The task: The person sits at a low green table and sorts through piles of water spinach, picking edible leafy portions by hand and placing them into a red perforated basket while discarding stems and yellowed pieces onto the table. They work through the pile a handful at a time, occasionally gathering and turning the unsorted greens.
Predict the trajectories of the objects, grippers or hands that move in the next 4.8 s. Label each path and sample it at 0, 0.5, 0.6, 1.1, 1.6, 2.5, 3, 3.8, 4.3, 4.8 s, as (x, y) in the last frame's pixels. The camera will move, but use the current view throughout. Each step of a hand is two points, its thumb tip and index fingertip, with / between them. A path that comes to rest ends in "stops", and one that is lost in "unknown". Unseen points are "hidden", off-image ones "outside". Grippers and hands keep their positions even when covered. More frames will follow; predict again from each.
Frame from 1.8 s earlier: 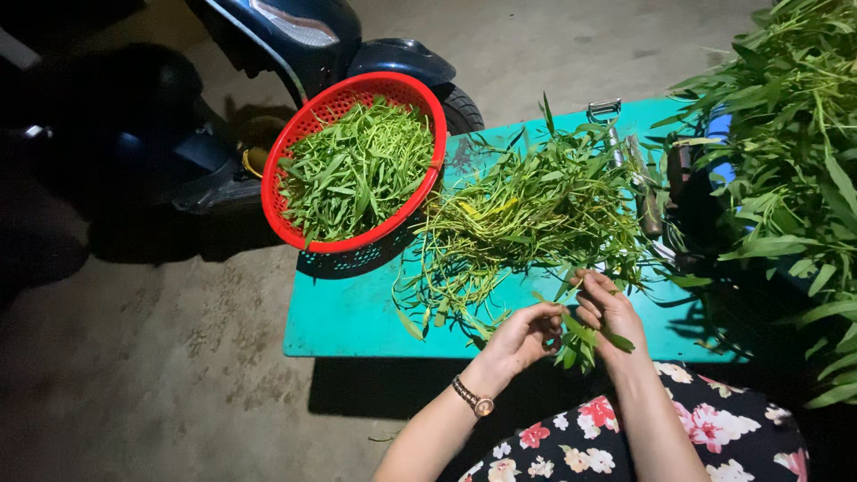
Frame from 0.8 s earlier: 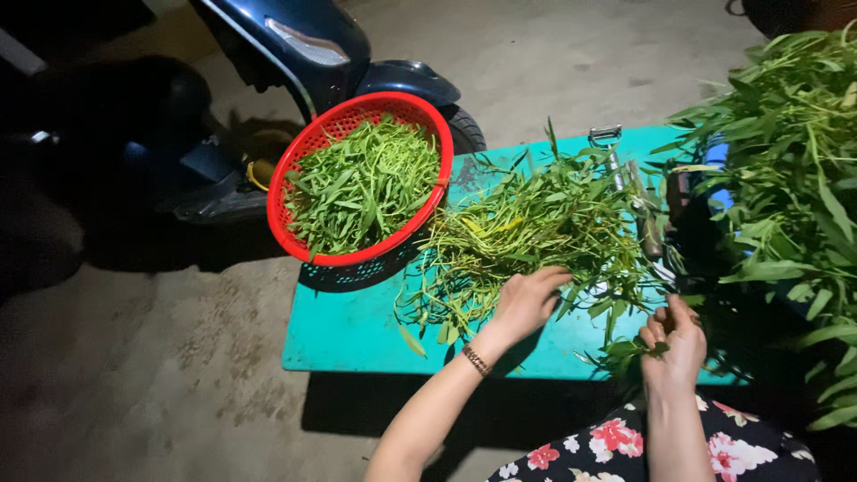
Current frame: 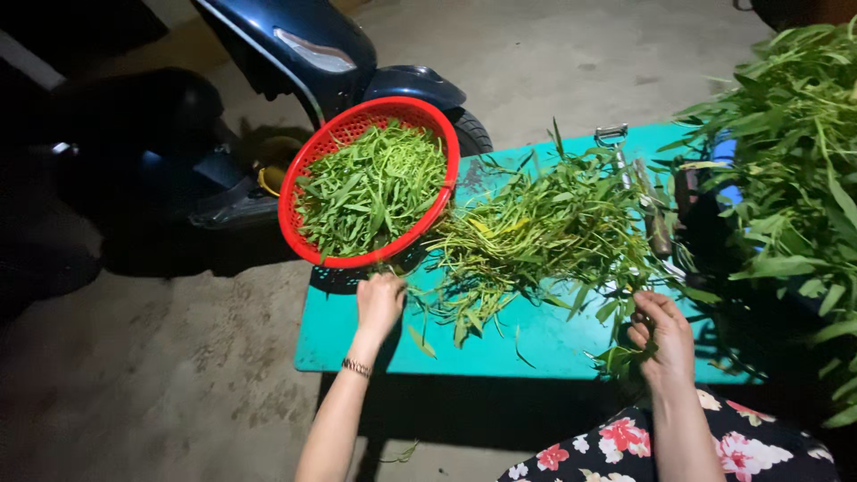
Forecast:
handful of water spinach leaves: (627, 356) (616, 357) (615, 356) (607, 358) (591, 358) (623, 363) (603, 363) (614, 355) (614, 348) (608, 354)
left hand: (406, 292)/(406, 286) (501, 252)/(501, 243) (508, 251)/(504, 242) (496, 320)/(491, 314) (501, 354)/(503, 350) (481, 329)/(483, 307) (573, 335)/(565, 326) (483, 249)/(480, 247) (486, 213)/(478, 208) (513, 283)/(506, 276)
right hand: (640, 300)/(642, 297) (627, 297)/(628, 295) (626, 297)/(628, 295) (596, 299)/(595, 290) (570, 309)/(570, 301) (638, 299)/(622, 293) (608, 307)/(594, 305) (628, 293)/(615, 299) (630, 290)/(616, 295) (601, 301)/(602, 295)

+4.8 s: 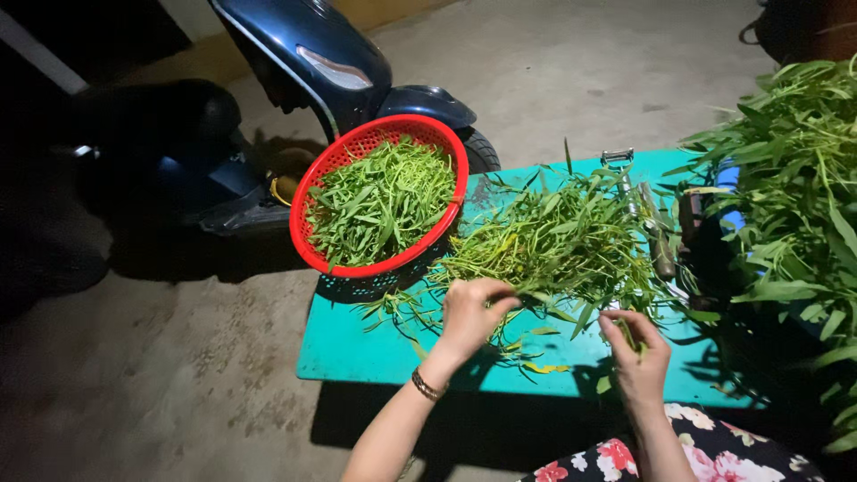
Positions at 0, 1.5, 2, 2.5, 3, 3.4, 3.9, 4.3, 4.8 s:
handful of water spinach leaves: (611, 376) (607, 387) (608, 389) (612, 381) (624, 369) (616, 374) (643, 367) (626, 358) (632, 361)
leafy water spinach sprig: hidden hidden hidden hidden (521, 219) (537, 208) (580, 284) (567, 314) (555, 334)
left hand: (519, 301)/(512, 293) (592, 332)/(595, 322) (580, 325)/(576, 323) (515, 310)/(509, 300) (502, 222)/(495, 215) (491, 232)/(489, 224) (537, 306)/(537, 298) (545, 318)/(537, 301) (526, 338)/(533, 323)
right hand: (605, 322)/(606, 317) (615, 326)/(605, 322) (614, 326)/(603, 322) (628, 326)/(617, 323) (635, 316)/(623, 317) (628, 312)/(617, 314) (639, 321)/(643, 317) (577, 334)/(570, 310) (568, 340)/(566, 322)

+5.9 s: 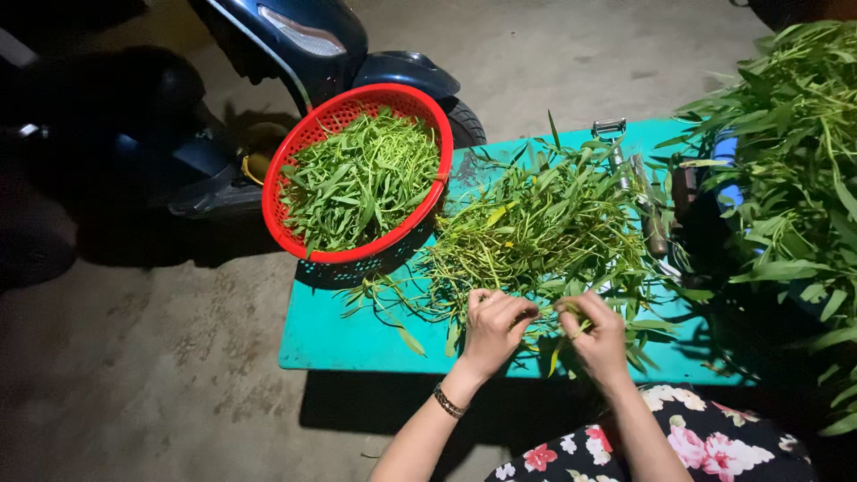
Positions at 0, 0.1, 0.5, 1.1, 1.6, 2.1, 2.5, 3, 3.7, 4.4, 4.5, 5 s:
handful of water spinach leaves: (608, 337) (612, 336) (611, 342) (622, 345) (603, 355) (587, 356) (580, 356) (619, 356) (616, 352) (620, 351) (620, 351) (611, 341)
left hand: (536, 317)/(532, 314) (537, 313)/(531, 312) (538, 317)/(533, 312) (520, 306)/(519, 291) (535, 322)/(538, 313) (544, 330)/(551, 333) (521, 327)/(520, 333) (512, 311)/(519, 299) (509, 318)/(519, 297) (516, 311)/(522, 294) (518, 309)/(521, 291) (511, 302)/(510, 288)
right hand: (562, 312)/(559, 303) (562, 318)/(560, 304) (554, 333)/(543, 307) (651, 287)/(643, 281) (614, 294)/(607, 292) (578, 310)/(571, 306) (596, 301)/(588, 299) (635, 293)/(628, 294) (556, 327)/(555, 312) (562, 325)/(556, 305) (554, 324)/(552, 306) (611, 285)/(609, 278)

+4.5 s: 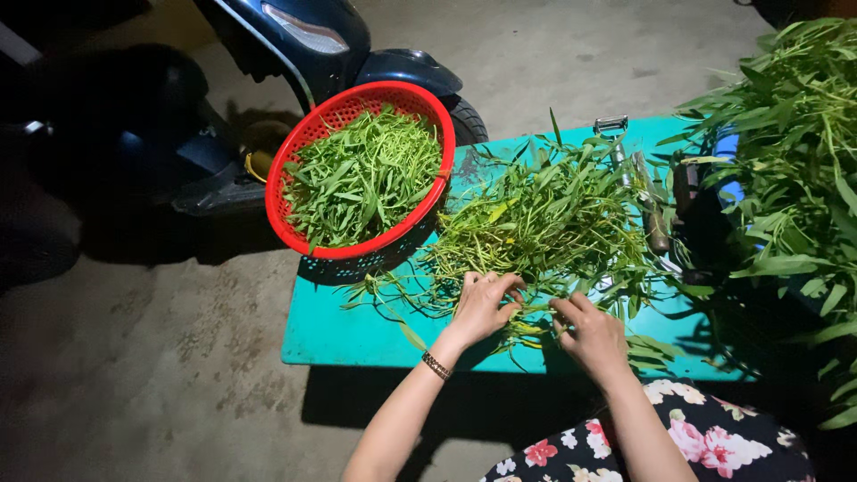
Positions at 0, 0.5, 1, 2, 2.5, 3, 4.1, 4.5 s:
handful of water spinach leaves: (621, 348) (612, 338) (665, 345) (610, 352) (649, 375) (622, 365) (614, 376) (619, 374)
left hand: (519, 306)/(523, 288) (513, 299)/(512, 285) (502, 300)/(506, 284) (556, 311)/(551, 306) (495, 316)/(495, 299) (544, 339)/(540, 333) (573, 320)/(572, 315) (490, 311)/(488, 300)
right hand: (555, 321)/(554, 304) (612, 282)/(611, 276) (738, 287)/(721, 281) (617, 295)/(606, 294) (669, 294)/(654, 291) (583, 337)/(573, 311) (599, 307)/(589, 304) (619, 296)/(605, 298)

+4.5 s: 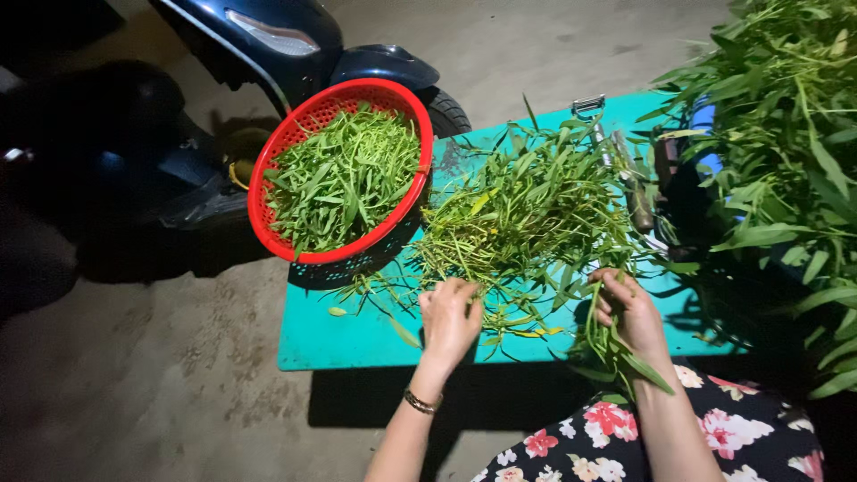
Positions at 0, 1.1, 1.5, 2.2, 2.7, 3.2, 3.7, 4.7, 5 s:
handful of water spinach leaves: (613, 352) (596, 335) (607, 338) (605, 344) (626, 339) (623, 331) (621, 329) (608, 335) (633, 330)
loose pile of water spinach stems: (526, 209) (526, 209) (526, 209) (526, 209) (526, 209) (526, 209) (526, 209) (540, 178) (534, 185)
left hand: (481, 300)/(478, 289) (509, 271)/(506, 266) (520, 281)/(517, 274) (509, 304)/(513, 297) (510, 358)/(507, 310) (414, 304)/(422, 280) (447, 299)/(444, 276) (519, 238)/(513, 217) (515, 283)/(507, 275)
right hand: (609, 274)/(595, 277) (570, 300)/(558, 278) (587, 284)/(586, 266) (602, 279)/(600, 274) (649, 269)/(642, 268) (650, 265)/(642, 264) (642, 265)/(634, 265) (619, 263)/(610, 264) (622, 252)/(625, 249)

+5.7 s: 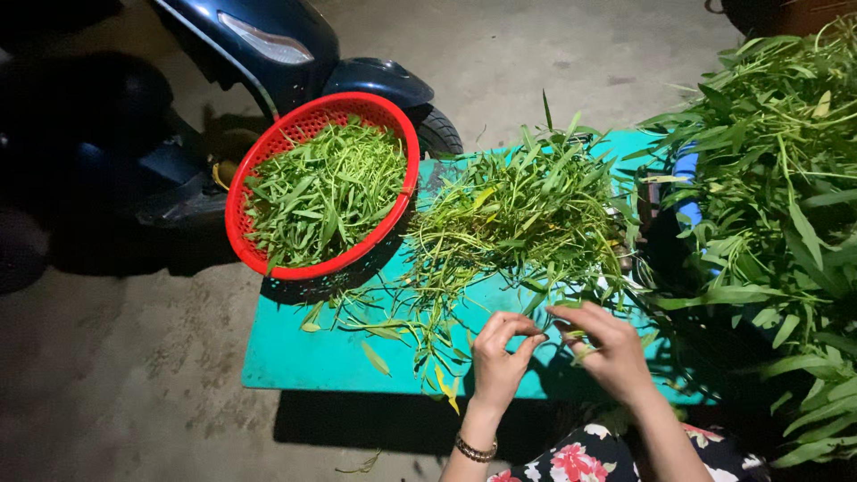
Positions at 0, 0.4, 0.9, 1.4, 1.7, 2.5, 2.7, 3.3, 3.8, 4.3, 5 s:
handful of water spinach leaves: (605, 368) (610, 363) (605, 366) (592, 359) (651, 367) (642, 365) (635, 360) (606, 348) (602, 344) (505, 318) (327, 187)
left hand: (542, 337)/(533, 330) (547, 337)/(536, 332) (543, 334)/(538, 332) (542, 331)/(539, 333) (533, 338)/(536, 335) (509, 331)/(510, 314) (500, 328)/(489, 302) (537, 336)/(535, 315) (616, 350)/(604, 310) (511, 288)/(520, 292) (346, 175)/(328, 144)
right hand: (561, 338)/(552, 310) (579, 333)/(568, 309) (570, 353)/(548, 318) (565, 333)/(564, 316) (648, 295)/(649, 291) (648, 289)/(637, 285) (654, 288)/(636, 283) (632, 283)/(610, 281) (594, 287)/(591, 277) (587, 295)/(589, 260) (592, 315)/(591, 295)

